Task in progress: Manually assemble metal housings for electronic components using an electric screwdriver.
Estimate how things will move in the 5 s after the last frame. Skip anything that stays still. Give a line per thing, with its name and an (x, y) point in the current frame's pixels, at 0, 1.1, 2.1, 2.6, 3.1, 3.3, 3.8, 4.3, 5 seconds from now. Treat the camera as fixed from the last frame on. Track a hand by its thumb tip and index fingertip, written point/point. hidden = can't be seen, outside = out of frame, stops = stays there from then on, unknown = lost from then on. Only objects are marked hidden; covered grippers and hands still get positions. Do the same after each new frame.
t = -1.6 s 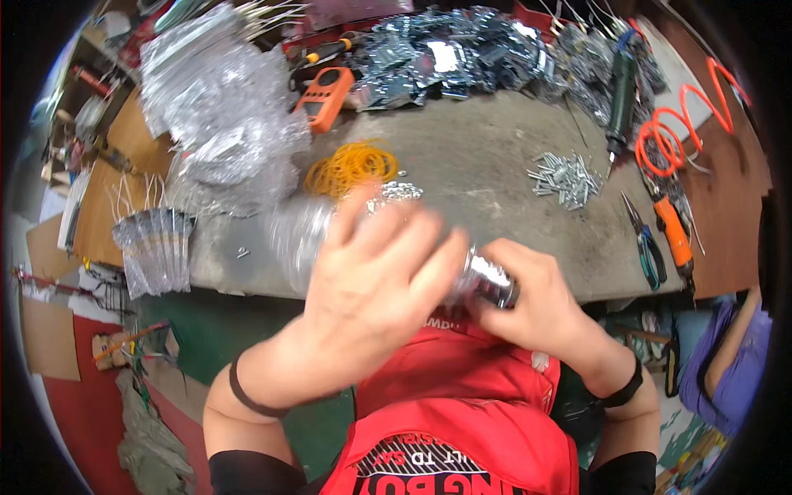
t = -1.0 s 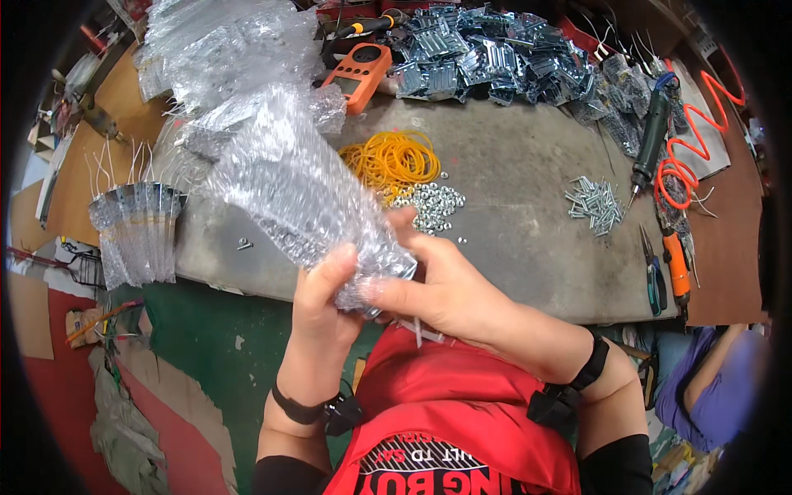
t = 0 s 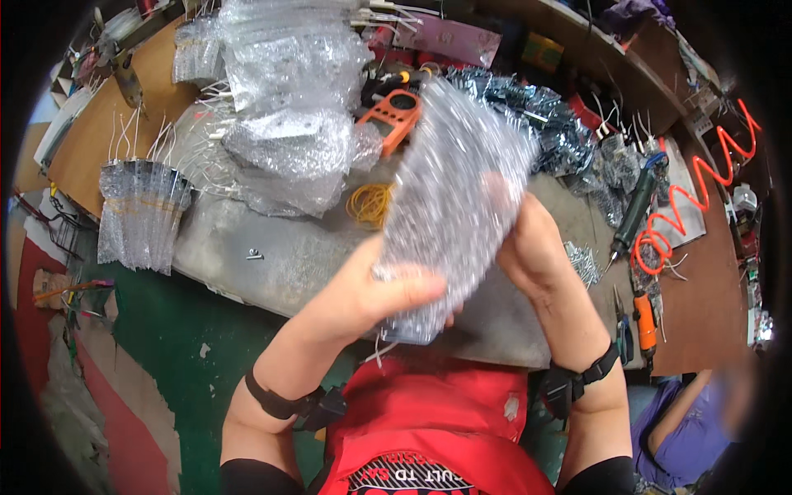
bubble-wrapped heating element with white wires: (448, 210) (423, 175) (98, 213) (97, 211) (96, 219) stops
yellow rubber band: hidden (452, 208) (100, 219) (96, 206) (95, 225) (95, 225) (95, 225) hidden hidden
bubble-wrapped heating element with white wires: hidden (281, 128) (281, 128) (281, 128) (281, 128) (278, 127) (303, 148) (356, 303) (425, 330)
left hand: (447, 286)/(456, 256) (352, 270)/(289, 206) (126, 203)/(80, 177) (127, 205)/(84, 180) (122, 234)/(72, 209) (131, 237)/(82, 211) (99, 280)/(77, 266) (347, 274)/(340, 218) (434, 285)/(444, 285)
right hand: (488, 177)/(463, 172) (402, 261)/(401, 208) (399, 304)/(378, 258) (397, 276)/(376, 243) (288, 136)/(291, 110) (284, 148)/(299, 115) (314, 154)/(338, 159) (395, 319)/(401, 318) (537, 210)/(538, 194)

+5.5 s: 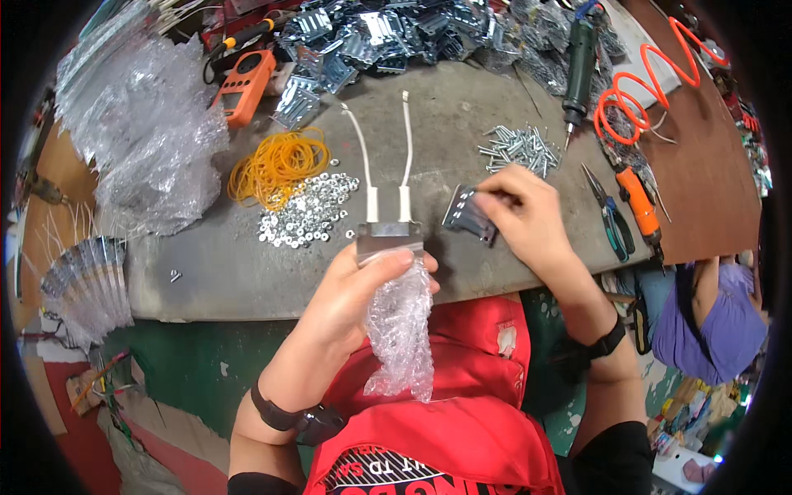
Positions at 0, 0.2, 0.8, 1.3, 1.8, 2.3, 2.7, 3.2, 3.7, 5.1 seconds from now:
bubble-wrapped heating element with white wires: (396, 301) (423, 315) (371, 299) (403, 301) (409, 304) (409, 312) (407, 311) (408, 316) (415, 317) (471, 277)
ribbed metal bracket: (470, 214) (430, 232) (355, 206) (397, 214) (403, 217) (407, 224) (407, 222) (405, 223) (406, 214) (477, 191)
ribbed metal bracket: hidden hidden hidden hidden hidden (289, 110) (289, 110) (289, 110) (289, 110) (318, 111)
small silver screw: hidden hidden hidden (526, 193) (508, 206) (480, 226) (448, 248) (424, 245) hidden hidden
small silver screw: hidden hidden hidden (521, 200) hidden hidden hidden hidden (400, 236) hidden
left hand: (410, 250)/(415, 243) (444, 269)/(450, 258) (318, 209)/(386, 221) (365, 216)/(419, 233) (377, 225)/(423, 242) (378, 229)/(429, 246) (376, 226)/(431, 239) (408, 250)/(438, 250) (438, 274)/(442, 241) (297, 126)/(306, 114)
right hand: (481, 204)/(486, 191) (455, 201)/(458, 193) (542, 188)/(541, 167) (537, 200)/(539, 190) (518, 217)/(509, 205) (521, 205)/(517, 188) (462, 250)/(463, 237) (460, 258)/(442, 244) (423, 240)/(425, 239) (472, 268)/(489, 197)

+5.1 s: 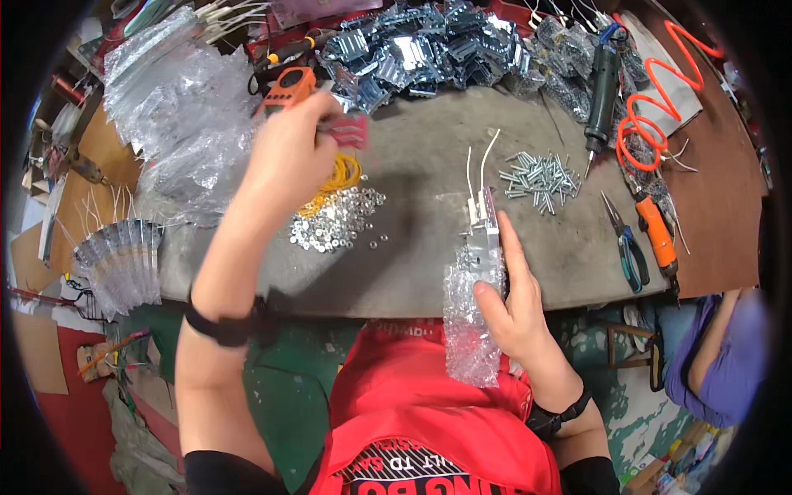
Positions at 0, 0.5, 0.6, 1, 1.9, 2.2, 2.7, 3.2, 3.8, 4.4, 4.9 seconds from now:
bubble-wrapped heating element with white wires: (479, 295) (472, 301) (471, 299) (474, 300) (469, 295) (472, 298) (438, 307) (434, 308) (441, 304) stops
ribbed metal bracket: (491, 213) (492, 213) (491, 210) (491, 211) (488, 212) (484, 215) (431, 234) (420, 238) (439, 240) stops
ribbed metal bracket: (346, 130) (442, 222) (449, 216) (460, 217) (471, 206) (473, 214) (418, 235) (406, 237) (429, 241) (429, 245) (432, 248)
orange power screwdriver with coiled hose: (656, 233) (656, 233) (656, 233) (656, 233) (656, 233) (656, 233) (656, 233) (656, 233) (690, 230) (561, 239) (559, 242)
left hand: (326, 142)/(336, 131) (422, 209)/(429, 201) (421, 200)/(424, 191) (439, 199)/(436, 190) (458, 190)/(454, 179) (463, 255)/(462, 224) (420, 289)/(416, 252) (412, 292)/(401, 254) (437, 301)/(422, 258) (439, 304)/(421, 259) (441, 307)/(424, 262)
right hand: (481, 287)/(503, 219) (481, 283)/(503, 216) (480, 281)/(503, 214) (481, 285)/(504, 217) (469, 291)/(507, 216) (464, 288)/(502, 219) (499, 302)/(529, 223) (742, 211)/(751, 197) (701, 239)/(670, 204) (587, 225)/(567, 203) (584, 226)/(567, 205)

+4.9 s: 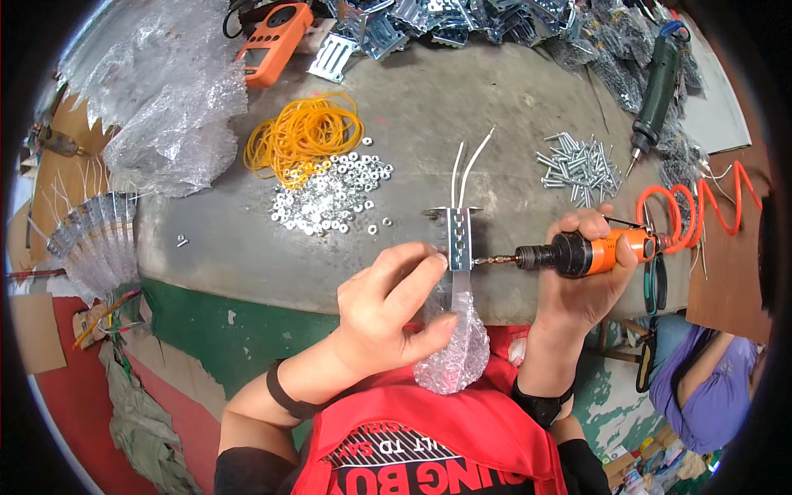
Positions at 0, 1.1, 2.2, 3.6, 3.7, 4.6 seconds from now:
ribbed metal bracket: (465, 239) (471, 234) (461, 238) (460, 245) (461, 244) (441, 235)
ribbed metal bracket: (453, 239) (451, 234) (447, 238) (448, 245) (448, 245) (426, 236)
small silver screw: (475, 261) (444, 261) (438, 263) hidden hidden hidden
small silver nut: (372, 229) (376, 229) (435, 265) hidden hidden hidden
left hand: (456, 313)/(443, 259) (378, 246)/(373, 228) (426, 272)/(431, 257) (431, 272)/(438, 268) (430, 271)/(437, 267) (445, 302)/(410, 256)

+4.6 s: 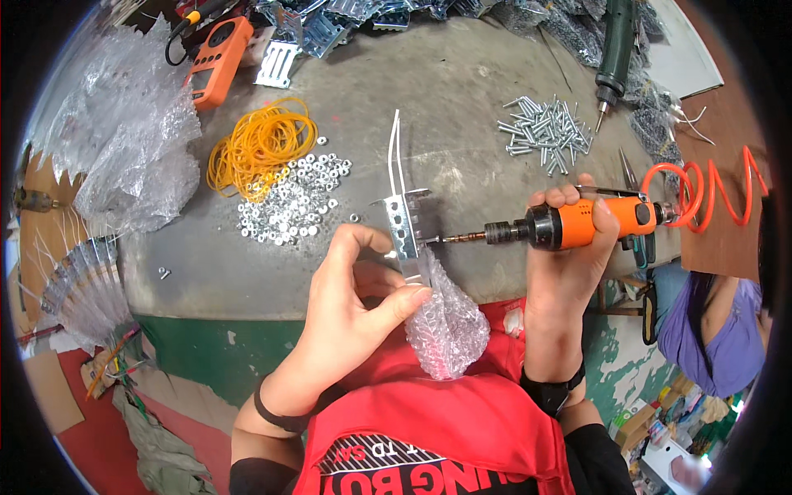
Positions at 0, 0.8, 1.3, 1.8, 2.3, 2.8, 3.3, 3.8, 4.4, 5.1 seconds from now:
bubble-wrapped heating element with white wires: (433, 295) (431, 295) (441, 325) (444, 314) (450, 309) (443, 316) (426, 323) (421, 334) (406, 322) (390, 322)
ribbed metal bracket: (410, 224) (409, 231) (430, 273) (448, 250) (460, 243) (443, 254) (417, 269) (405, 281) (389, 260) (411, 242)
ribbed metal bracket: (395, 228) (394, 236) (415, 277) (425, 254) (433, 245) (427, 256) (401, 273) (382, 288) (364, 266) (411, 292)
small silver screw: hidden hidden hidden (426, 281) (415, 287) (405, 293) (396, 299) hidden hidden hidden
small silver screw: (432, 240) (424, 243) (420, 257) (415, 271) hidden hidden hidden hidden hidden hidden
small silver nut: (354, 218) (354, 218) (354, 218) (374, 236) (393, 254) (412, 271) hidden hidden hidden hidden
orange power screwdriver with coiled hose: (582, 223) (577, 220) (571, 235) (570, 228) (575, 225) (569, 230) (561, 237) (556, 238) (563, 232) (671, 198)
left hand: (424, 291)/(382, 250) (421, 296)/(386, 238) (431, 335)/(405, 277) (354, 248)/(356, 227) (406, 279)/(394, 272) (395, 286)/(389, 277) (391, 289)/(385, 280) (374, 306)/(383, 285) (349, 300)/(349, 271) (363, 314)/(369, 233)
right hand: (605, 203)/(585, 176) (599, 200)/(578, 174) (595, 210)/(568, 188) (591, 200)/(568, 181) (594, 199)/(574, 181) (590, 203)/(567, 189) (587, 207)/(564, 199) (589, 209)/(559, 205) (575, 205)/(547, 191) (662, 212)/(680, 192)

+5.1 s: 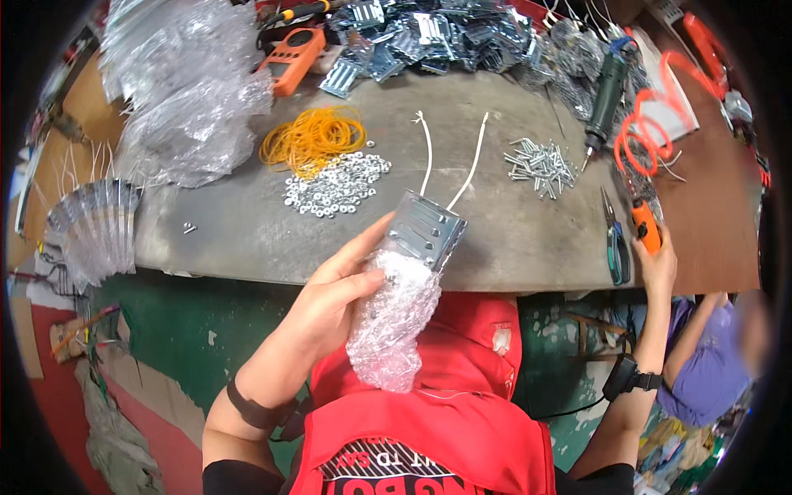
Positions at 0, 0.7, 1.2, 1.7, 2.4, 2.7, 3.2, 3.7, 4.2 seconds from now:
bubble-wrapped heating element with white wires: (402, 295) (377, 301) (316, 188) (242, 209) (225, 229) (235, 218) (301, 189) (315, 147) (425, 299)
ribbed metal bracket: (427, 229) (479, 313) hidden hidden hidden hidden hidden hidden hidden
ribbed metal bracket: (420, 272) (474, 298) (375, 263) (313, 260) (261, 293) (265, 293) (304, 304) (324, 250) hidden
yellow rubber band: hidden hidden hidden hidden (347, 122) (358, 110) (340, 182) (321, 298) hidden
left hand: (385, 274)/(393, 220) (409, 330)/(460, 284) (228, 242)/(258, 201) (263, 235)/(303, 190) (256, 269)/(275, 235) (263, 256)/(277, 229) (314, 269)/(342, 213) (339, 213)/(353, 179) (378, 308)/(375, 279)
right hand: (638, 242)/(655, 225) (466, 328)/(449, 282) (370, 266)/(353, 234) (289, 271)/(295, 250) (354, 119)/(362, 118) (366, 105)/(369, 107) (347, 173)/(333, 182) (400, 396)/(344, 389) (446, 355)/(403, 277)

